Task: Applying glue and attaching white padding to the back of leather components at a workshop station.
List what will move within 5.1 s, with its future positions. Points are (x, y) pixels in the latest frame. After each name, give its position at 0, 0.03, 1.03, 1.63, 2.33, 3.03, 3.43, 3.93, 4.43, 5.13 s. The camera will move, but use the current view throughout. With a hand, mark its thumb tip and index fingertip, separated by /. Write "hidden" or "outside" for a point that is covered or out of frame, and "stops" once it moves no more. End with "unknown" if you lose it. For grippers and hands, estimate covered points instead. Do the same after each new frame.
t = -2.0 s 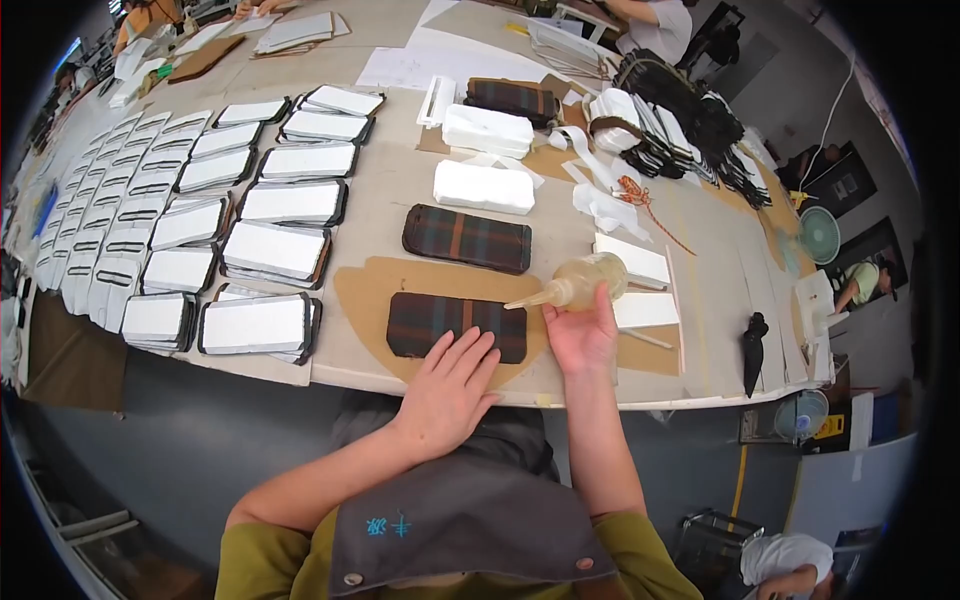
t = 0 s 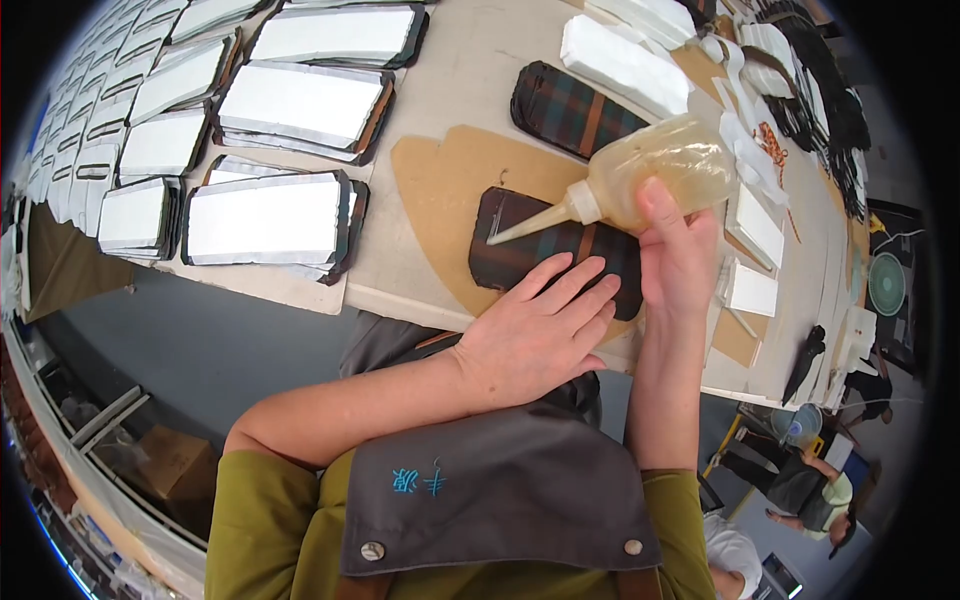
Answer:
translucent glue squeeze bottle: (653, 172) (657, 170) (685, 162) (762, 238) (774, 266) (766, 262) (666, 203) (722, 235) (827, 315) (785, 323)
right hand: (654, 178)/(658, 149) (656, 177)/(659, 147) (653, 186)/(689, 136) (742, 250)/(770, 216) (760, 274)/(773, 246) (790, 298)/(783, 217) (618, 228)/(641, 175) (679, 260)/(703, 191) (832, 335)/(830, 277) (779, 331)/(793, 330)

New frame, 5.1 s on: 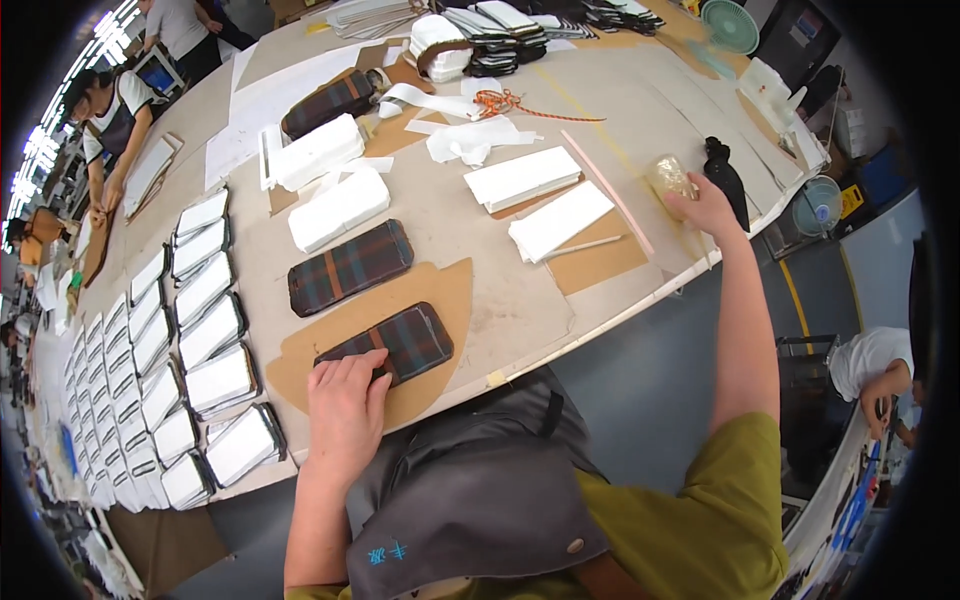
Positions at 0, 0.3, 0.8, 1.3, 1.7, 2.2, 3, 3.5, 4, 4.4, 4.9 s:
thin white padding sheet: (338, 207) (338, 207) (366, 195) (282, 215) (237, 206) (332, 236) (348, 263) (353, 268) (340, 272) stops
left hand: (385, 382)/(383, 361) (341, 330)/(337, 302) (351, 197)/(338, 200) (252, 209)/(256, 214) (208, 222)/(227, 206) (246, 243)/(292, 231) (313, 277)/(293, 292) (317, 282)/(300, 290) (314, 280)/(299, 283) (278, 295)/(276, 289) (296, 306)/(293, 302)
right hand: (669, 195)/(687, 175) (645, 157)/(644, 143) (389, 200)/(378, 179) (384, 192)/(374, 180) (349, 184)/(361, 146) (348, 238)/(344, 216) (378, 259)/(372, 220) (389, 264)/(379, 222) (356, 274)/(349, 264) (360, 273)/(352, 267) (369, 270)/(361, 262)

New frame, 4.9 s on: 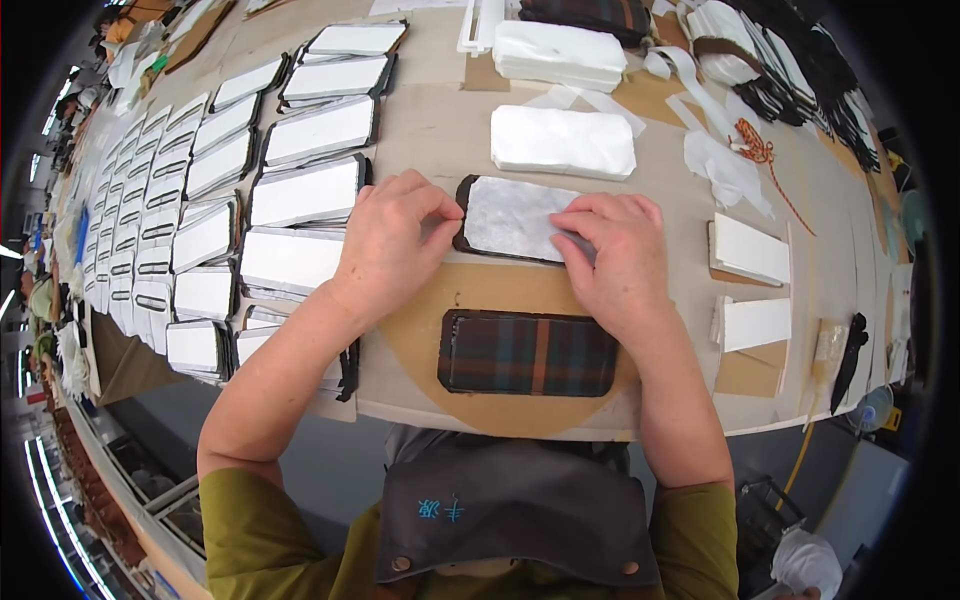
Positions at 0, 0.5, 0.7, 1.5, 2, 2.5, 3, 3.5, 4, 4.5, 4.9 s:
thin white padding sheet: (530, 219) (534, 220) (533, 221) (562, 227) (559, 227) (562, 219) (544, 219) (535, 219) (535, 220) (561, 225) (543, 218)
left hand: (446, 222)/(445, 216) (441, 222)/(470, 204) (438, 200)/(469, 178) (554, 238)/(575, 201) (560, 247)/(581, 210) (574, 242)/(583, 210) (457, 207)/(465, 194) (450, 230)/(472, 209) (456, 228)/(498, 199) (525, 228)/(554, 212) (599, 243)/(605, 224)
right hand: (566, 240)/(563, 225) (587, 241)/(584, 227) (585, 242)/(580, 229) (592, 216)/(589, 203) (631, 229)/(615, 210) (624, 229)/(630, 210) (608, 228)/(602, 202) (607, 236)/(586, 212) (589, 213)/(563, 196) (655, 216)/(649, 198) (614, 241)/(624, 211)

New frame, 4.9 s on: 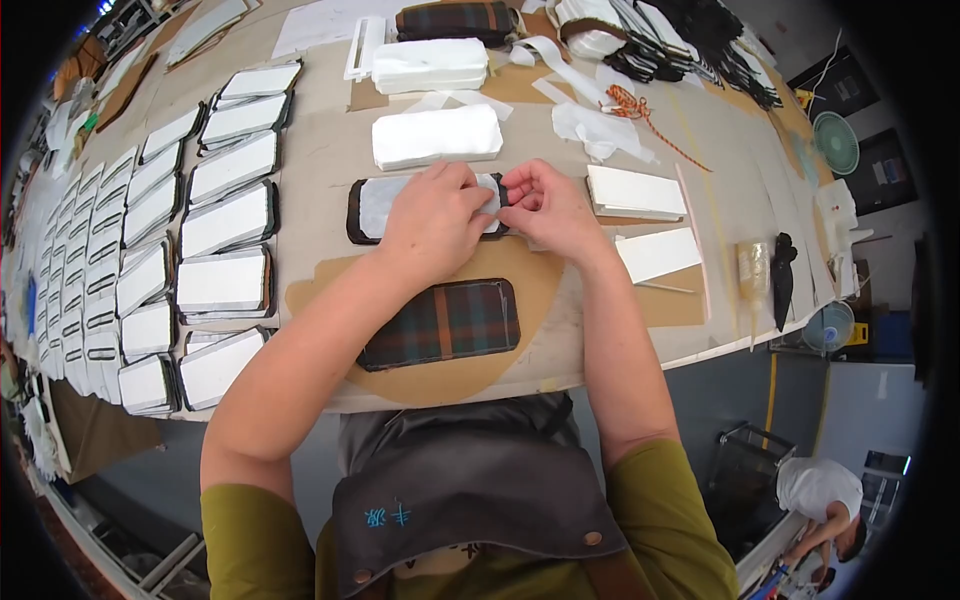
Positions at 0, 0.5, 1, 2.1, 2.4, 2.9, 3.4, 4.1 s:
thin white padding sheet: (437, 132) (437, 132) (437, 132) (357, 117) (308, 115) (432, 269) (447, 305) (436, 316)
left hand: (482, 216)/(485, 199) (476, 226)/(473, 186) (479, 238)/(474, 168) (331, 94)/(331, 99) (277, 127)/(301, 102) (321, 265)/(368, 238) (387, 322)/(370, 328) (382, 340)/(362, 347)
right hand: (498, 213)/(504, 187) (505, 190)/(509, 158) (542, 149)/(536, 134) (477, 160)/(471, 140) (489, 163)/(504, 118) (468, 289)/(462, 245) (483, 325)/(488, 273) (475, 336)/(471, 284)

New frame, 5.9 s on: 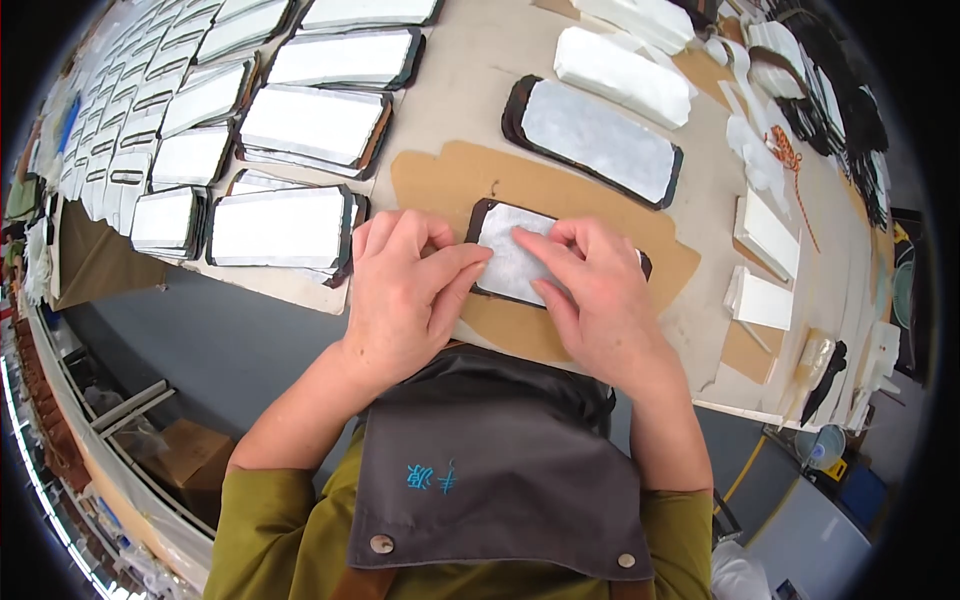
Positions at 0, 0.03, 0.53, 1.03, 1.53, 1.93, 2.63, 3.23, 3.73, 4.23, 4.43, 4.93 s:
thin white padding sheet: (537, 262) (537, 261) (545, 260) (552, 260) (553, 263) (548, 264) (568, 266) (548, 269) stops
stiff white rectangular card: (765, 301) (765, 301) (765, 301) (765, 301) (765, 301) (765, 301) (765, 301) (765, 301) (770, 314) (761, 323) (767, 318) (768, 313)
left hand: (462, 269)/(478, 253) (461, 268)/(476, 252) (473, 312)/(492, 246) (587, 287)/(615, 271) (593, 293)/(622, 268) (590, 295)/(618, 252) (583, 303)/(614, 243) (738, 310)/(770, 268) (734, 311)/(766, 278) (750, 318)/(767, 267) (737, 317)/(772, 272) (742, 310)/(769, 268)
right hand: (550, 285)/(524, 245) (550, 285)/(525, 241) (553, 293)/(541, 241) (655, 276)/(662, 255) (643, 261)/(648, 245) (630, 283)/(635, 269) (629, 276)/(629, 280) (766, 341)/(790, 337) (755, 339)/(791, 331) stops

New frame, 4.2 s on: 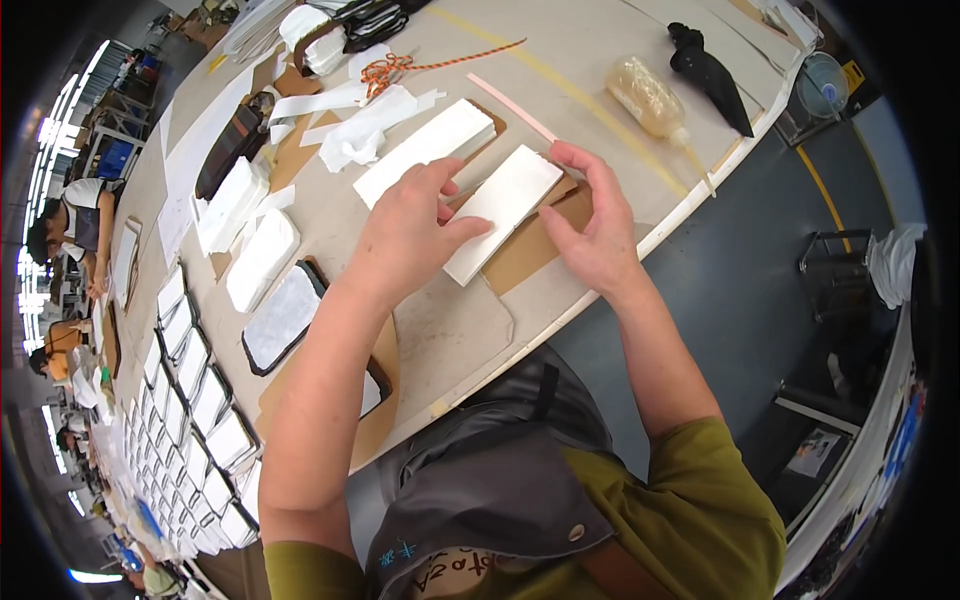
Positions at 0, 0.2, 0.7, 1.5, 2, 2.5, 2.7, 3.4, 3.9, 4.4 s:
stiff white rectangular card: (502, 210) (503, 197) (499, 193) (501, 193) (487, 179) (449, 139) (420, 210) (315, 383) (326, 406) (312, 419)
left hand: (488, 226)/(455, 169) (488, 238)/(459, 168) (482, 228)/(458, 168) (481, 234)/(459, 162) (471, 218)/(454, 166) (453, 206)/(408, 138) (432, 281)/(357, 199) (303, 445)/(269, 426) (318, 451)/(276, 428) (318, 454)/(278, 427)
right hand: (546, 210)/(557, 151) (545, 209)/(555, 152) (547, 208)/(558, 152) (533, 244)/(525, 225) (548, 221)/(549, 194) (523, 222)/(521, 194) (503, 268)/(501, 234) (345, 398)/(316, 366) (354, 412)/(321, 393) (354, 415)/(320, 397)

